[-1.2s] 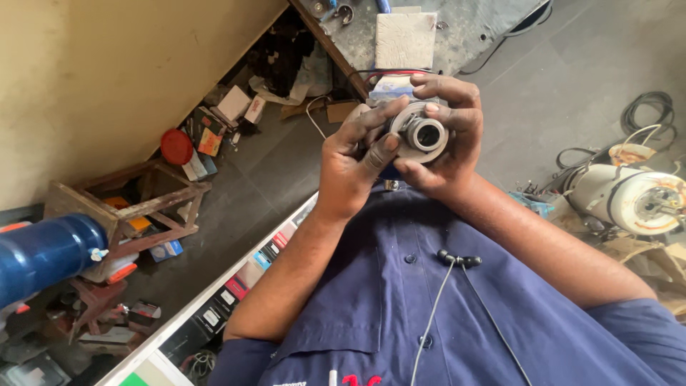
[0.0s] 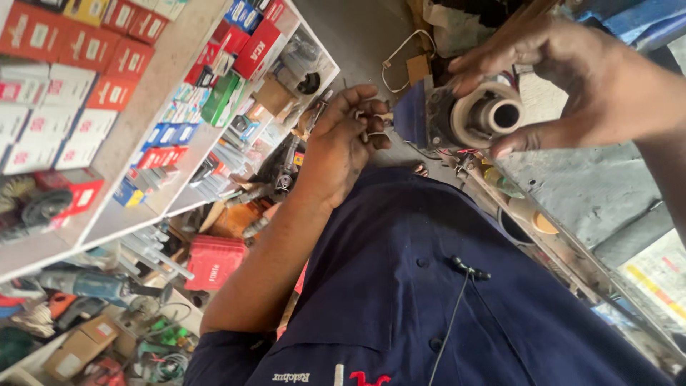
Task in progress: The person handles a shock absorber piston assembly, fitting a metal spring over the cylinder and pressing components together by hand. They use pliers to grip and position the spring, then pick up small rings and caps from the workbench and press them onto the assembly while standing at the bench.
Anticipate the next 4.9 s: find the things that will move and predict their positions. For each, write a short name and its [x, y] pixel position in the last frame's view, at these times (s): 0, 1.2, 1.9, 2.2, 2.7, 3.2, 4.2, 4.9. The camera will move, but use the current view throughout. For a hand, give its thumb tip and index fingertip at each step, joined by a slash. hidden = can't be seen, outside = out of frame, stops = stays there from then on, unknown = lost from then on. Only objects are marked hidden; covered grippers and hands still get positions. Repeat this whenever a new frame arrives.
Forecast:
left hand: [364, 116]/[376, 90] [443, 157]/[431, 127] [471, 170]/[461, 155] [473, 172]/[462, 154] [460, 149]/[455, 132] [470, 150]/[455, 146] [480, 146]/[471, 138] [486, 148]/[479, 145]
right hand: [504, 151]/[487, 82] [485, 142]/[484, 81] [495, 140]/[455, 99] [487, 137]/[455, 98] [492, 139]/[460, 105] stops

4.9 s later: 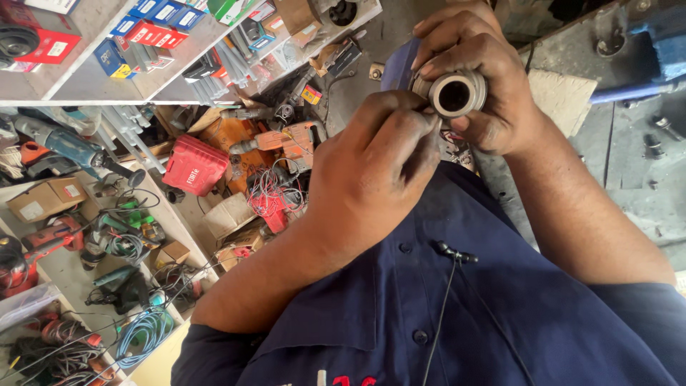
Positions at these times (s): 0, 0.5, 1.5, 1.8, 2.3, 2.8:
metal cylinder assembly with spring collar: [452, 94] [453, 95] [452, 86] [445, 104] [430, 111] [410, 108]
left hand: [438, 133]/[426, 124] [412, 109]/[418, 82] outside [407, 54]/[435, 46] [408, 70]/[467, 85] [389, 60]/[449, 90]
right hand: [445, 124]/[431, 71] [449, 123]/[435, 70] [459, 126]/[457, 48] [435, 128]/[495, 105] [384, 99]/[479, 115] [388, 72]/[457, 127]

